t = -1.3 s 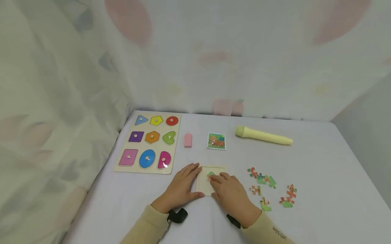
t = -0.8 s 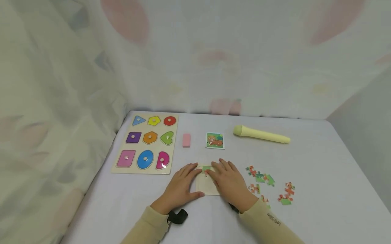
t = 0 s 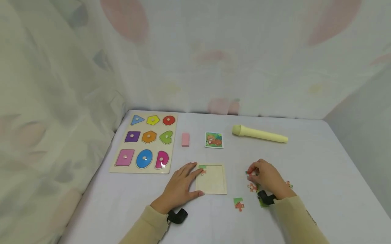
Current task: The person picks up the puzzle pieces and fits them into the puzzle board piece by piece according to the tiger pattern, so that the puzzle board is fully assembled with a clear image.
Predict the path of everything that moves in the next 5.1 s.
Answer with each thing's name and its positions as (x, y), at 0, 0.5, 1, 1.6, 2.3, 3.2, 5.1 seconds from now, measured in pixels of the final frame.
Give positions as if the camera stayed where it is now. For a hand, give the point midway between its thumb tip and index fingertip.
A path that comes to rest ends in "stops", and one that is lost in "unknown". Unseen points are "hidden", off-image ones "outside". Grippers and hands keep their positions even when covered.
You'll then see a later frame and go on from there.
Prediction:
orange and dark green edge piece: (252, 174) (219, 178) stops
green and blue foliage corner piece: (259, 178) (259, 178) (259, 178) (259, 181) (241, 172) (219, 169) (219, 172)
right hand: (244, 177) (218, 176) (215, 187) (256, 184) (237, 171) (214, 173) (262, 181)

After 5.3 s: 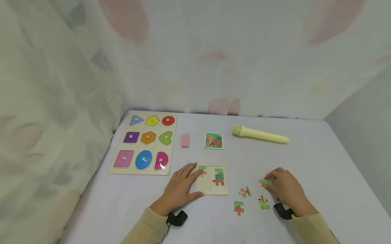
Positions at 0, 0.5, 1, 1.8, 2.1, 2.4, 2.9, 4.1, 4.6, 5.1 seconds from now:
green edge piece with orange tab: (266, 182) (210, 169) stops
orange and green corner piece: (239, 207) (239, 207) (239, 207) (239, 207) (239, 207) (239, 207) (239, 207) (220, 186) stops
tiger face puzzle piece: (245, 192) (245, 192) (245, 192) (245, 192) (245, 192) (245, 192) (245, 192) hidden (241, 195) (231, 203)
left hand: (199, 184) (199, 183) (202, 183) (204, 177) (204, 177) (204, 176) (200, 180) stops
right hand: (260, 186) (207, 170) (207, 170) (215, 173) (214, 174) (215, 174) (236, 212) (217, 191) (241, 199) (231, 202)

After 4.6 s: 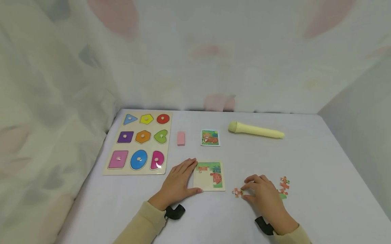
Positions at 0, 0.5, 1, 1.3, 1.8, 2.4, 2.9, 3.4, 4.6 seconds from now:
tiger face puzzle piece: (239, 192) (230, 201) (227, 208) (211, 175) (208, 174) (206, 174) (201, 174) stops
grass corner piece with tiger paw: (260, 197) (260, 197) (260, 197) (260, 197) (260, 197) (260, 197) (260, 197) (260, 197) (203, 184)
right hand: (239, 196) (229, 199) (219, 211) (207, 177) (206, 174) (204, 175) (198, 181) (251, 197) (198, 184)

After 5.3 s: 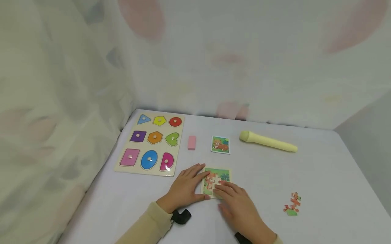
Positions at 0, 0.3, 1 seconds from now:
right hand: (217, 199) (278, 217) unknown

